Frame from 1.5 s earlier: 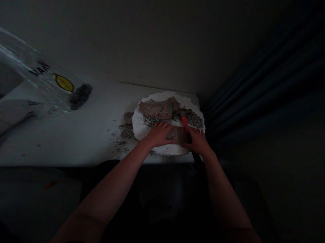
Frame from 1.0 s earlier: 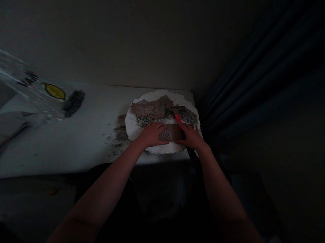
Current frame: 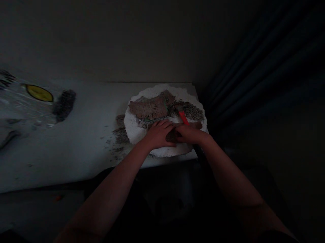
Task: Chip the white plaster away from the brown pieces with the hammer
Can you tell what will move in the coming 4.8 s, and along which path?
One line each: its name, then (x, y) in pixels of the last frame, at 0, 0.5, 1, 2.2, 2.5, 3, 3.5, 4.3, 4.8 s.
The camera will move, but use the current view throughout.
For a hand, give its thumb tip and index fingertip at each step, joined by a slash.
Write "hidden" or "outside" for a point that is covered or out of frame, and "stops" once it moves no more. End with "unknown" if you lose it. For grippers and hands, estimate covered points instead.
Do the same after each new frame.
left hand: (175, 145)/(176, 127) (175, 145)/(176, 128) (176, 145)/(176, 127) (177, 140)/(176, 137) (176, 138)/(176, 137) (177, 137)/(177, 136) stops
right hand: (177, 138)/(175, 137) (177, 140)/(177, 140) (178, 139)/(176, 138) (183, 137)/(181, 137) stops

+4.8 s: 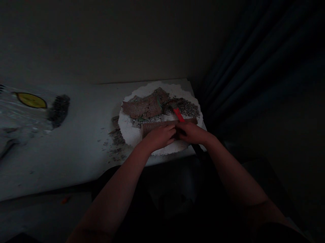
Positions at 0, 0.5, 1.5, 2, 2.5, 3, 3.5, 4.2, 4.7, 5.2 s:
left hand: (173, 137)/(174, 136) (171, 128)/(171, 128) (134, 147)/(136, 141) (129, 133)/(130, 129) (172, 136)/(172, 134) (173, 136)/(173, 133) (173, 136)/(174, 133) (174, 136)/(174, 133) (170, 139)/(170, 130) (169, 141)/(169, 131)
right hand: (179, 134)/(175, 133) (178, 132)/(175, 132) (168, 152)/(166, 132) (175, 134)/(172, 127) (180, 131)/(175, 128) (178, 131)/(174, 128) (178, 131)/(173, 127) (178, 131)/(175, 128) (173, 136)/(172, 135) (173, 135)/(171, 135)

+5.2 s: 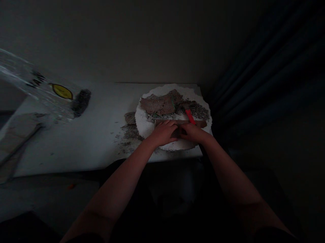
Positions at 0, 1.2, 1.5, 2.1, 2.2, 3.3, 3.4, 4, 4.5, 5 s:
small white plaster chip: hidden hidden hidden hidden hidden hidden hidden hidden (185, 123) (159, 122)
left hand: (176, 139)/(177, 130) (179, 137)/(178, 131) (180, 134)/(180, 132) (181, 135)/(181, 132) (181, 135)/(181, 132) (181, 135)/(180, 134) (181, 135)/(180, 133) (179, 135)/(180, 133) (182, 133)/(182, 130) (162, 127)/(159, 128)
right hand: (180, 134)/(179, 134) (183, 132)/(179, 129) (186, 130)/(181, 127) (186, 131)/(179, 126) (186, 131)/(179, 125) (186, 131)/(180, 127) (186, 130)/(180, 127) (187, 131)/(181, 129) (187, 130)/(182, 128) (187, 130)/(183, 130)

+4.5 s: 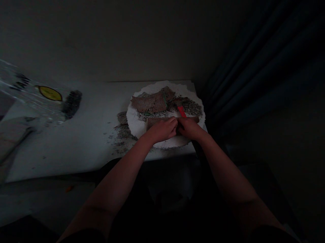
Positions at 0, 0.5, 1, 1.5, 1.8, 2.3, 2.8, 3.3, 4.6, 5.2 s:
small white plaster chip: (177, 121) (149, 121) (115, 160) hidden hidden hidden hidden hidden hidden hidden
left hand: (174, 131)/(174, 128) (153, 126)/(150, 127) (130, 142)/(124, 143) (171, 132)/(171, 131) (170, 133)/(170, 131) (171, 133)/(170, 131) (173, 133)/(170, 131) (172, 133)/(171, 131) stops

